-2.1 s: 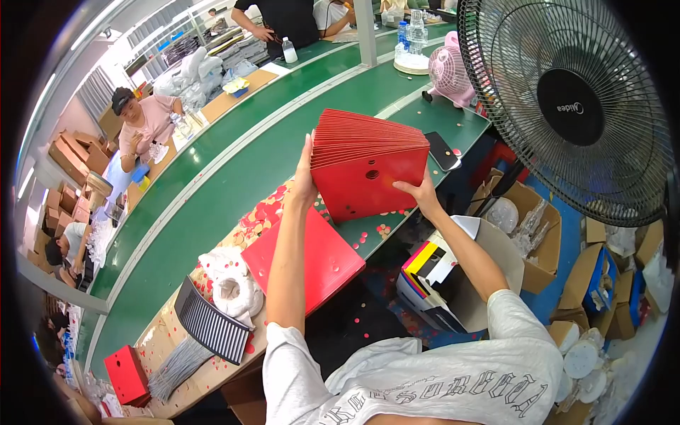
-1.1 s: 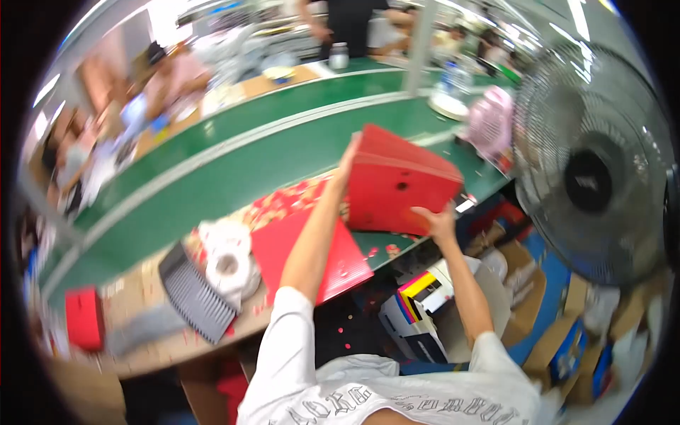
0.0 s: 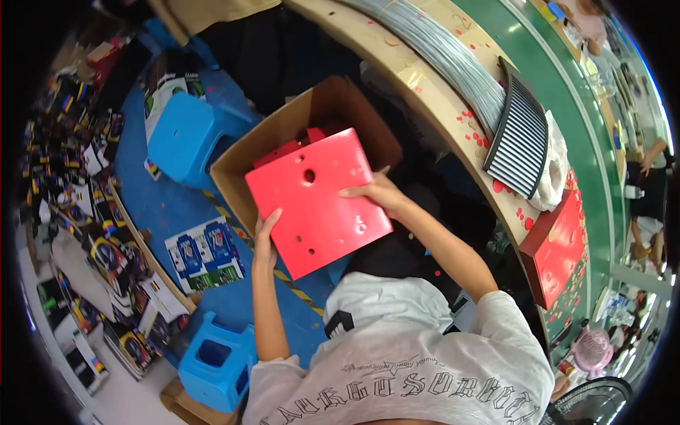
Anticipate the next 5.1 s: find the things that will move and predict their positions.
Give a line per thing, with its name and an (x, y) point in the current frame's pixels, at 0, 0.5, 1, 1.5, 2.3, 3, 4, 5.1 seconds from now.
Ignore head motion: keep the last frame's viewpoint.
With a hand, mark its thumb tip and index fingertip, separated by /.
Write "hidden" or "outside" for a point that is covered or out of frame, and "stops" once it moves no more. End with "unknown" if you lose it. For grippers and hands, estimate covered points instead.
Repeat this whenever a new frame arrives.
stack of red punched cards: (319, 202) (323, 155) (324, 167) (318, 176) (326, 162) (335, 156) (345, 155) (345, 155)
black striped sticker sheet: (518, 133) (518, 133) (518, 133) (518, 133) (518, 133) (518, 133) (516, 137) (459, 222)
left hand: (276, 210)/(277, 198) (298, 153)/(295, 151) (311, 157)/(309, 156) (321, 164)/(299, 161) (338, 168)/(317, 167) (351, 153)/(311, 157) (470, 127)/(444, 94) (452, 230)/(453, 215)
right hand: (342, 193)/(339, 182) (321, 147)/(322, 139) (324, 182)/(332, 171) (315, 175)/(330, 159) (339, 184)/(344, 162) (393, 208)/(393, 188) (405, 244)/(411, 229) (459, 260)/(458, 252)

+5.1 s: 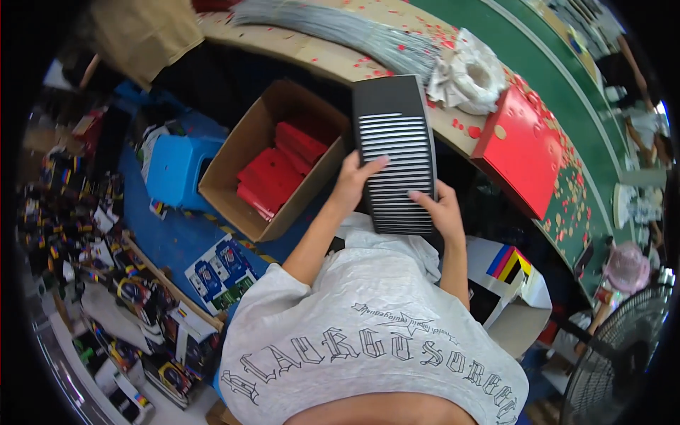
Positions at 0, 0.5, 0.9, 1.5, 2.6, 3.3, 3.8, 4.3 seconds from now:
black striped sticker sheet: (395, 154) (435, 122) (445, 99) (448, 126) (486, 186) (492, 189) (495, 191) (495, 194)
left hand: (386, 161)/(387, 150) (419, 125)/(422, 113) (431, 118)/(427, 91) (425, 144)/(427, 118) (453, 186)/(465, 183) (457, 184)/(468, 179) stops
right hand: (412, 191)/(411, 185) (461, 158)/(469, 134) (467, 132)/(485, 123) (466, 147)/(474, 139) (503, 154)/(506, 150) (517, 149)/(527, 137) (518, 146)/(528, 131) (527, 137)/(536, 126)

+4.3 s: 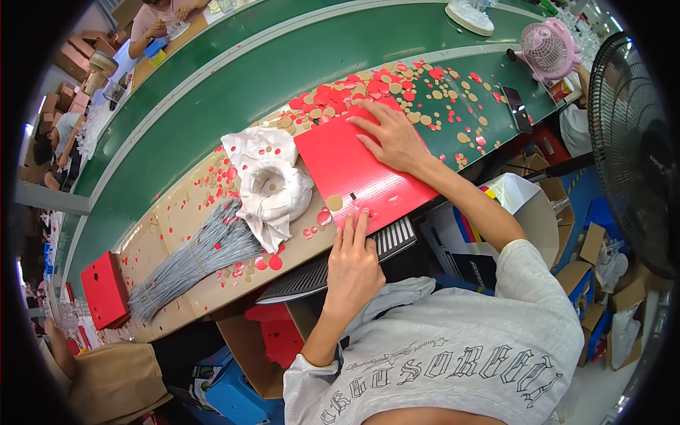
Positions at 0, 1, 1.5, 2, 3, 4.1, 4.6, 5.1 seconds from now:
black striped sticker sheet: (391, 240) (388, 237) (374, 264) (343, 253) (354, 259) (388, 239) (393, 235) (395, 230)
red punched card: (367, 165) (367, 163) (447, 90) (453, 120) stops
left hand: (366, 262)/(365, 246) (368, 262)/(366, 247) (364, 284)/(359, 265) (325, 246)/(327, 232) (327, 238)/(333, 225) (374, 259)/(369, 253) (380, 259)/(374, 253) (375, 256)/(372, 241)
right hand: (359, 137)/(353, 117) (360, 112)/(349, 90) (445, 61)/(442, 52) (386, 147)/(377, 137) (385, 263)/(377, 260) (357, 185)/(358, 181) (356, 194)/(357, 191) (350, 190)/(343, 175)

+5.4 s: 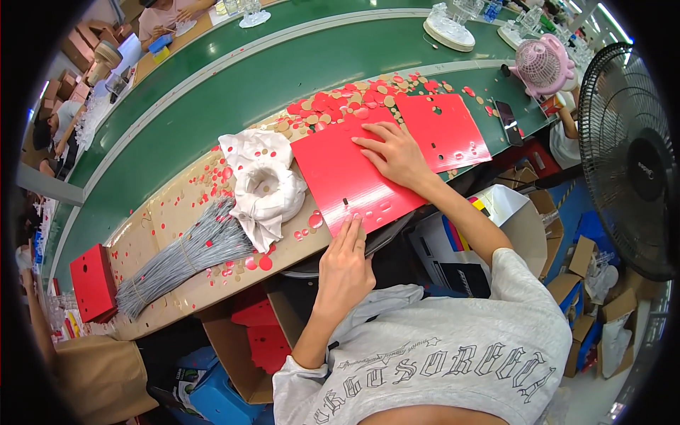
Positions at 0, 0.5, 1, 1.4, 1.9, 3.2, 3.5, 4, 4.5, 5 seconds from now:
black striped sticker sheet: (385, 236) (383, 237) (381, 237) (383, 234) (381, 231) (370, 265) (376, 270) (381, 264) (371, 275) (354, 288)
red punched card: (359, 173) (359, 173) (359, 173) (364, 176) (367, 174) (398, 107) (444, 131) (434, 135) (445, 136) (445, 136)
left hand: (364, 257)/(361, 242) (364, 261)/(360, 238) (366, 254)/(361, 248) (365, 254)/(361, 227) (364, 250)/(359, 240) (357, 286)/(355, 272) (360, 277)/(360, 272) (362, 257)/(362, 247) (338, 252)/(347, 248) (319, 263)/(333, 255)
right hand: (364, 155)/(358, 138) (353, 158)/(347, 140) (357, 140)/(348, 116) (354, 139)/(348, 117) (349, 135)/(342, 115) (410, 59)/(394, 29) (447, 97)/(427, 85) (433, 107)/(419, 92) (409, 272)/(394, 275) (392, 291)/(389, 286)

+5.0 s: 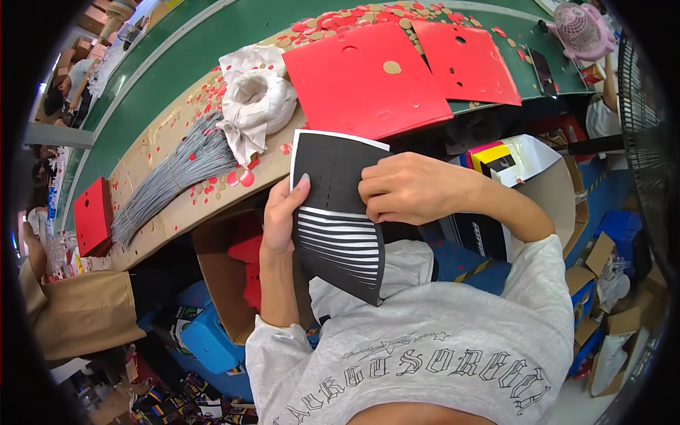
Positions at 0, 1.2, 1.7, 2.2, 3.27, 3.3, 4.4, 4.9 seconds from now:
black striped sticker sheet: (338, 212) (392, 204) (374, 175) (370, 164) (372, 159) (372, 158) (315, 181) (323, 193)
red punched card: (364, 82) (364, 82) (364, 82) (364, 82) (361, 80) (361, 78) (458, 66) (455, 69)
left hand: (300, 178)/(320, 172) (375, 237)/(366, 204) (356, 202)/(342, 191) (351, 183)/(340, 174) (358, 173)/(347, 165) (357, 173)/(347, 166) (272, 163)/(283, 146) (283, 165)/(296, 148)
right hand: (383, 223)/(380, 215) (339, 106)/(341, 102) (340, 111)/(344, 109) (337, 105)/(336, 90) (347, 35)/(336, 12) (348, 34)/(337, 12) (467, 38)/(453, 25) (460, 43)/(446, 30)

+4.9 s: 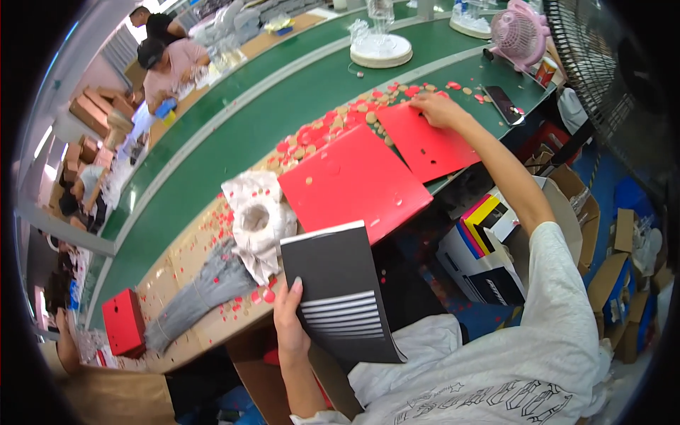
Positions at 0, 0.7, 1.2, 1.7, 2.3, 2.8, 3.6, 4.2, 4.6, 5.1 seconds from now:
black striped sticker sheet: (336, 297) (352, 297) (361, 307) (353, 309) (353, 322) (357, 305) (373, 263) (377, 255) stops
left hand: (295, 281)/(304, 262) (302, 265)/(329, 265) (324, 260)/(344, 277) (324, 255)/(346, 274) (335, 259)/(348, 276) (337, 269)/(340, 282) (365, 273)/(350, 268) (366, 271)/(352, 272) (364, 272)/(352, 269) (364, 268)/(352, 267)
right hand: (423, 113)/(407, 104) (338, 284)/(322, 284) (345, 284)/(340, 279) (352, 282)/(335, 277) (348, 281)/(345, 277) (331, 229)/(333, 222) (336, 216)/(340, 214) (347, 179)/(337, 162) (346, 174)/(337, 162) (338, 166)/(329, 148)

